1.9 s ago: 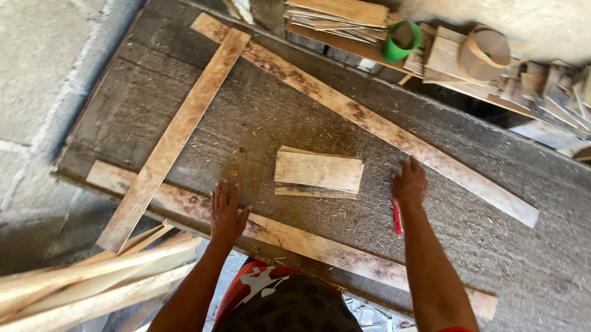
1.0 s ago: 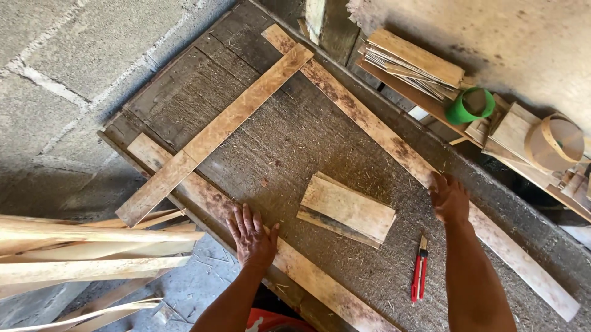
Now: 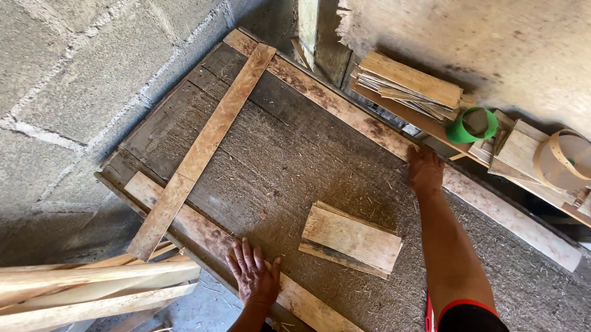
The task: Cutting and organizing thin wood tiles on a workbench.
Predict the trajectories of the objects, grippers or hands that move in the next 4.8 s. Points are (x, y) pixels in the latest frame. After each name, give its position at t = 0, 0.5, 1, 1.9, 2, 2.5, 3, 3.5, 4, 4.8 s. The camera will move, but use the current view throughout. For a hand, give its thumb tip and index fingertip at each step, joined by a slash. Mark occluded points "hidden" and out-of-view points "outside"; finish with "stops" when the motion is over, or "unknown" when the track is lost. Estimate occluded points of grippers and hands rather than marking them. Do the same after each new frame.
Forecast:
long mottled wood strip with pale end: (392, 143) (398, 143) (394, 143) (397, 141) (399, 141) (378, 135) stops
long dark-stained wood strip: (291, 295) (291, 295) (291, 295) (291, 295) (291, 295) (291, 295) (287, 294) (264, 282) (264, 282) (270, 279)
left hand: (279, 258)/(255, 244) (279, 258)/(255, 245) (279, 257)/(255, 243) (281, 256)/(257, 243) (281, 256)/(257, 242) (287, 256)/(263, 244) (281, 273)/(258, 249) (252, 267)/(233, 242) (238, 266)/(224, 238) (161, 213)/(144, 202)
right hand: (411, 164)/(411, 146) (408, 163)/(420, 143) (407, 163)/(413, 148) (409, 159)/(413, 142) (405, 161)/(412, 142) (350, 279)/(347, 272) outside/(331, 301) (292, 325)/(305, 295) (289, 314)/(298, 290) (278, 311)/(288, 294)

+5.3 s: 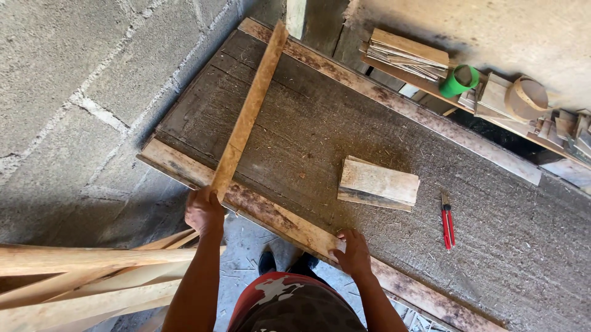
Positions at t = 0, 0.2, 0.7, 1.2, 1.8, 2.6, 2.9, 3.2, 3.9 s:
shorter golden wood strip: (248, 118) (253, 127) (256, 126) (247, 119) (246, 155) (254, 149) (253, 149) (256, 150) (261, 150)
left hand: (214, 195)/(207, 193) (227, 196)/(226, 192) (233, 199)/(232, 194) (214, 183)/(211, 179) (215, 219)/(199, 200) (226, 214)/(207, 194) (235, 208)/(213, 190) (264, 202)/(260, 187) (273, 203)/(257, 187)
right hand: (331, 252)/(340, 237) (331, 251)/(340, 236) (332, 250)/(340, 234) (332, 250)/(341, 235) (334, 249)/(342, 234) (334, 248)/(342, 232) (335, 246)/(343, 231) (334, 244)/(338, 226) (340, 243)/(341, 225)

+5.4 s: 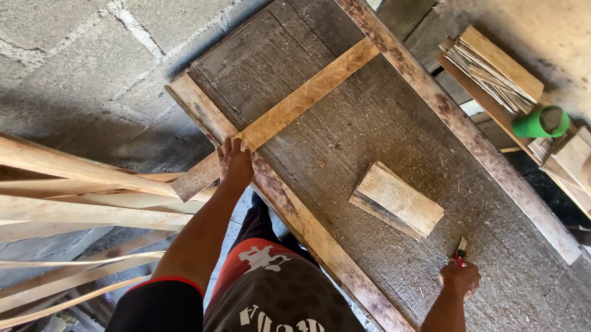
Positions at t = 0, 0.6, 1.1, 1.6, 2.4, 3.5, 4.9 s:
shorter golden wood strip: (277, 118) (276, 121) (274, 123) (274, 123) (269, 125) stops
red utility knife: (459, 258) (455, 231) (388, 182) (231, 153) (211, 158) stops
left hand: (249, 158)/(247, 150) (243, 161)/(248, 154) (246, 161)/(247, 156) (243, 168)/(248, 157) (239, 171)/(245, 159) (234, 172)/(244, 158) (234, 168)/(238, 160)
right hand: (450, 259)/(457, 263) (451, 231)/(465, 239) (392, 185)/(401, 183) (268, 169)/(262, 146) (256, 170)/(247, 149) (259, 172)/(246, 151) (263, 174)/(247, 156)

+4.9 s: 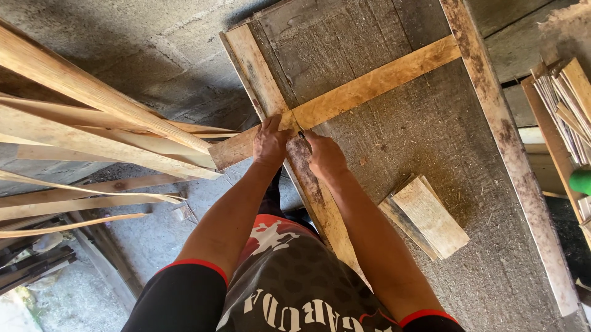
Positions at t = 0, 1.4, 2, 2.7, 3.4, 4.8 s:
shorter golden wood strip: (335, 102) (337, 100) (341, 101) (353, 107) (421, 207) outside
red utility knife: (304, 138) (312, 146) (318, 150) (377, 231) (389, 282) outside
left hand: (286, 138)/(293, 132) (287, 135)/(293, 131) (290, 134)/(297, 127) (305, 138)/(301, 117) (348, 189)/(363, 166) (415, 316)/(429, 313)
right hand: (316, 156)/(306, 131) (324, 165)/(313, 136) (325, 168)/(320, 141) (372, 241)/(382, 226) (383, 287)/(398, 282) outside

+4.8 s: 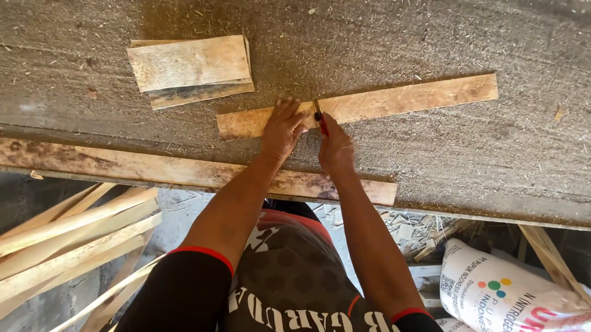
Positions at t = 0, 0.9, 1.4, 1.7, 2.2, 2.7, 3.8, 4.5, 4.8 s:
red utility knife: (322, 124) (320, 127) (321, 120) (322, 123) (323, 136) (321, 145) (318, 126) (325, 122) (326, 133)
right hand: (326, 135)/(322, 115) (325, 136)/(324, 116) (328, 131)/(322, 111) (331, 137)/(322, 116) (331, 149)/(321, 128) (333, 160)/(320, 138) (324, 138)/(322, 118) (333, 136)/(323, 116) (336, 144)/(325, 127)

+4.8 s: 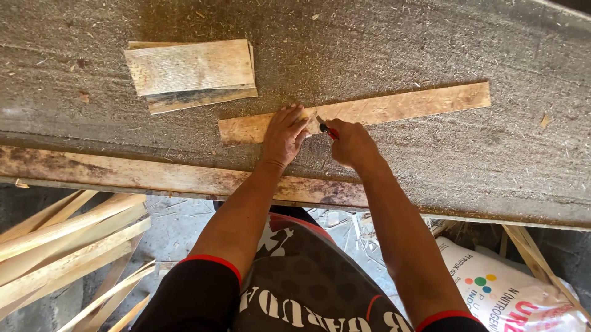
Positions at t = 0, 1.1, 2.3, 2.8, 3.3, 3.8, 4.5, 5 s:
red utility knife: (330, 132) (326, 148) (324, 123) (328, 134) (326, 149) (320, 138) (314, 127) (312, 121)
right hand: (340, 143)/(328, 125) (335, 161)/(329, 142) (329, 133)/(322, 110) (334, 144)/(325, 124) (335, 162)/(325, 142) (326, 160)/(325, 134) (319, 150)/(320, 122) (322, 141)/(317, 116)

